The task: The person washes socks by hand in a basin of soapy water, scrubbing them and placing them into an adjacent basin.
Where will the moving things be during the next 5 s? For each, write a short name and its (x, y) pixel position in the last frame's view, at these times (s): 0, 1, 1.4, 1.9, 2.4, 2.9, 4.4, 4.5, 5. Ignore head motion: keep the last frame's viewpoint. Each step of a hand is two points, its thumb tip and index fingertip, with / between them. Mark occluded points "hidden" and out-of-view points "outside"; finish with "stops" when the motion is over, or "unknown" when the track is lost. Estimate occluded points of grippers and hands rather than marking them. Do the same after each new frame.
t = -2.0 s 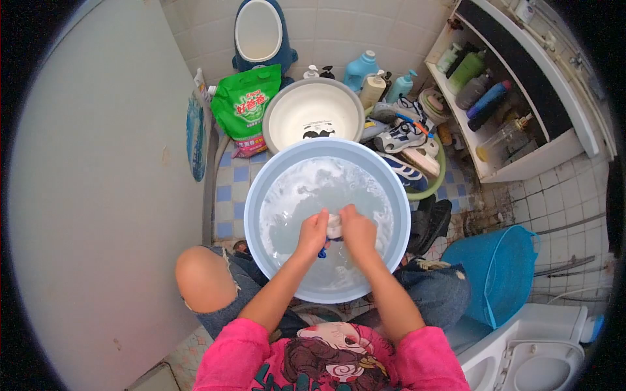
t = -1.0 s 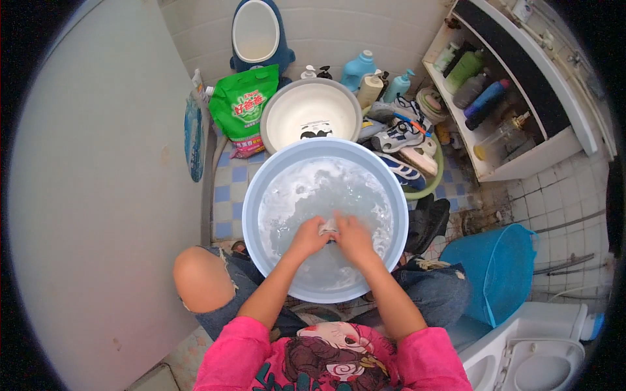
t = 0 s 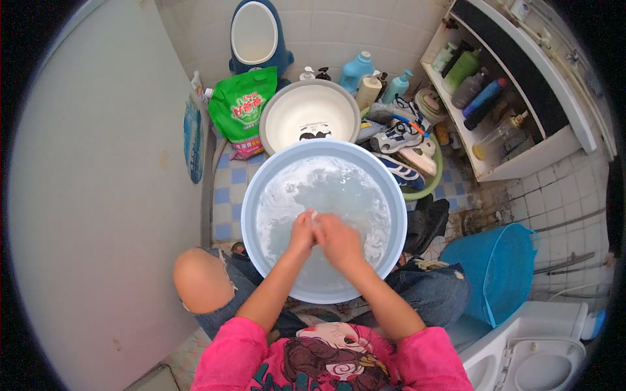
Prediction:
white socks with blue pattern: (316, 221) (326, 241) (332, 225) (316, 221) (322, 222) (335, 228) stops
left hand: (309, 209)/(320, 217) (320, 209)/(327, 220) (326, 222)/(321, 211) (324, 216)/(327, 212) (315, 208)/(326, 217) (320, 213)/(328, 221) (322, 232)/(320, 213) (325, 234)/(326, 214) (324, 212)/(332, 218)
right hand: (322, 223)/(326, 220) (322, 226)/(331, 227) (343, 221)/(344, 208) (325, 229)/(324, 216) (323, 231)/(329, 231) (342, 215)/(349, 222) (338, 235)/(339, 222) (341, 233)/(343, 222) (343, 220)/(347, 217)

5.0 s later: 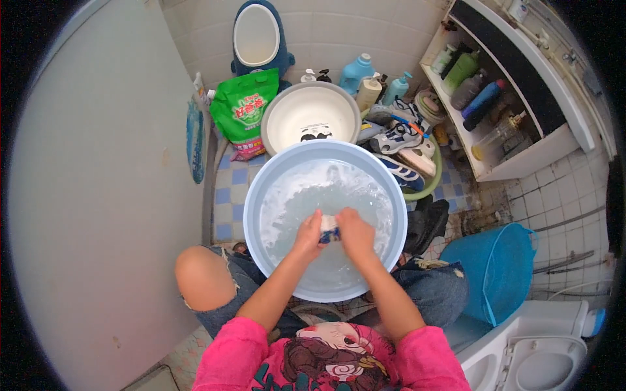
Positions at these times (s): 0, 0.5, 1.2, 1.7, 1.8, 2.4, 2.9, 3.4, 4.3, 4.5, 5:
white socks with blue pattern: (330, 229) (333, 223) (337, 219) (322, 212) (329, 207) (333, 222) (333, 237) (334, 197) (342, 202) (341, 203) (333, 200)
left hand: (320, 213)/(329, 219) (316, 209)/(320, 215) (330, 212)/(336, 209) (331, 228)/(328, 229) (334, 230)/(330, 230) (324, 222)/(324, 221) (328, 222)/(324, 218) (333, 209)/(330, 191) (347, 205)/(331, 200) (345, 206)/(331, 202) (336, 192)/(327, 191)
right hand: (340, 220)/(344, 218) (351, 216)/(353, 212) (345, 216)/(342, 209) (331, 232)/(319, 211) (333, 224)/(317, 206) (333, 227)/(339, 224) (322, 239)/(331, 238) (336, 199)/(336, 195) (336, 214)/(338, 215) (335, 217)/(338, 219) (333, 204)/(331, 202)

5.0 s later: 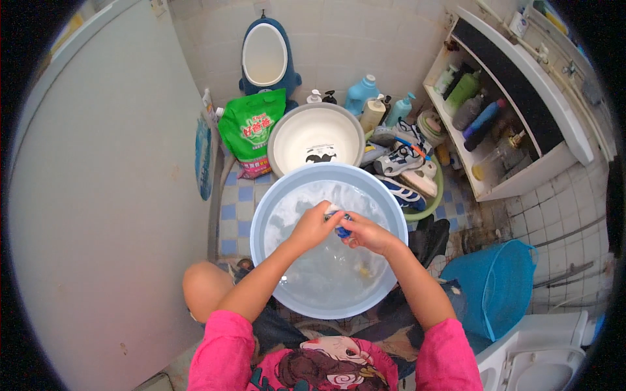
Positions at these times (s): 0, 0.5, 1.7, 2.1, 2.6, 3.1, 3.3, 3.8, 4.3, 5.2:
white socks with blue pattern: (339, 222) (334, 156) (313, 150) stops
white sock with yellow trim: hidden hidden hidden hidden hidden (337, 245) (335, 240) (315, 242) (339, 233) (341, 236)
left hand: (343, 215)/(334, 213) (301, 150)/(324, 154) (313, 172)/(344, 179) (333, 228)/(347, 235) (320, 244)/(329, 249) (327, 236)/(330, 232) (325, 233)/(325, 227) (305, 229)/(318, 238) (328, 234)/(328, 227) (339, 241)/(337, 233)
right hand: (340, 226)/(338, 224) (338, 161)/(335, 163) (369, 172)/(355, 179) (352, 272)/(356, 249) (356, 257)/(347, 254) (352, 246)/(341, 233) (348, 241)/(347, 238) (310, 256)/(318, 258) (358, 222)/(358, 225) (346, 233)/(344, 234)

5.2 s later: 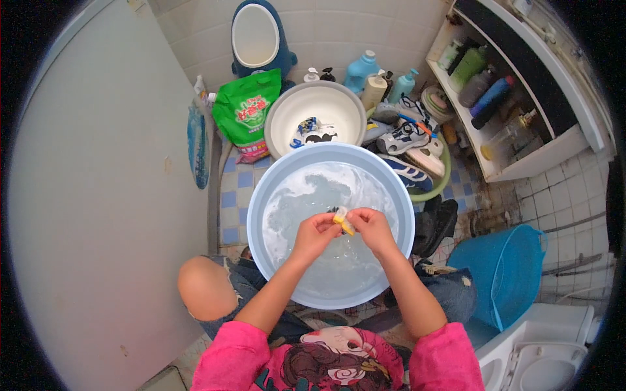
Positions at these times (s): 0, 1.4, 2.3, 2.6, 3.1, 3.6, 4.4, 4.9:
white sock with yellow trim: (341, 220) (344, 222) (332, 222) (329, 217) (337, 219) (344, 219) (333, 230) (338, 217)
left hand: (340, 226)/(338, 217) (330, 221)/(331, 222) (320, 213)/(332, 213) (334, 224)/(336, 212) (330, 223)/(333, 214) (337, 223)/(333, 218) (331, 216)/(333, 213) (326, 224)/(326, 224)
right hand: (348, 217)/(345, 218) (350, 222)/(355, 213) (346, 220)/(347, 219) (346, 220)/(349, 218) (359, 212)/(355, 215) (355, 210)/(351, 212) (343, 225)/(344, 220) (355, 212)/(356, 209)

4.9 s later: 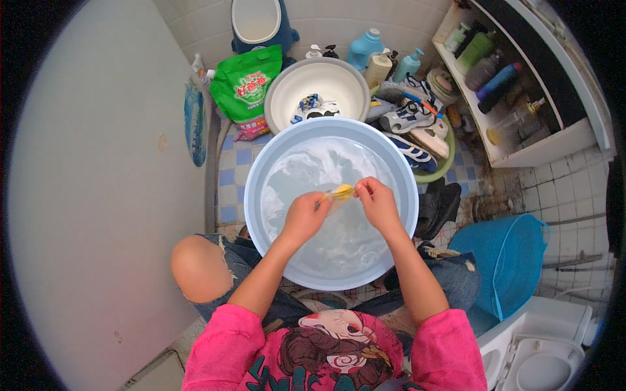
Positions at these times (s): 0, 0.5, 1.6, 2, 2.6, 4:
white sock with yellow trim: (339, 195) (319, 198) (327, 215) (332, 211) (318, 204) (318, 207)
white sock with yellow trim: hidden hidden (341, 203) (353, 199) (342, 203) (340, 207)
left hand: (327, 201)/(326, 202) (313, 191)/(325, 190) (331, 193)/(333, 197) (341, 202)/(338, 199) (327, 202)/(323, 194) (329, 210)/(324, 205)
right hand: (357, 189)/(358, 187) (344, 240)/(342, 237) (348, 205)/(338, 191) (347, 205)/(345, 182) (353, 197)/(348, 192) (347, 204)/(348, 197)

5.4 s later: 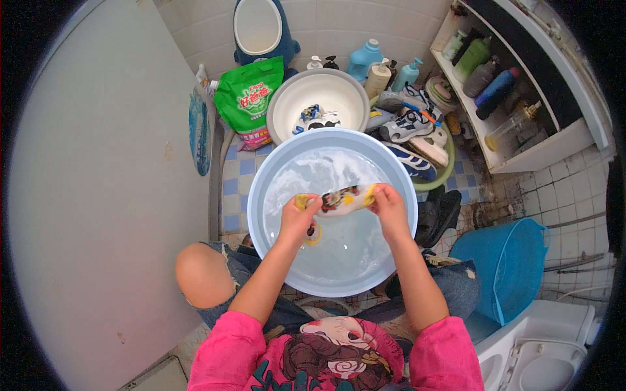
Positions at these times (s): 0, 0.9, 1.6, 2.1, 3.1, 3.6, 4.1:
white sock with yellow trim: (307, 219) (324, 209) (328, 213) (325, 212) (336, 240) (350, 230) (358, 220)
white sock with yellow trim: (346, 199) (344, 208) (342, 212) (343, 213) (335, 213) (347, 202) (322, 200)
left hand: (319, 200)/(318, 199) (337, 206)/(337, 204) (336, 210)/(339, 208) (334, 208)/(334, 208) (340, 221)/(334, 195) (328, 198)/(331, 195) (308, 192)/(314, 191)
right hand: (375, 188)/(368, 189) (351, 207)/(347, 201) (350, 209)/(349, 204) (355, 204)/(356, 201) (341, 212)/(339, 211) (364, 191)/(363, 193) (360, 219)/(367, 217)

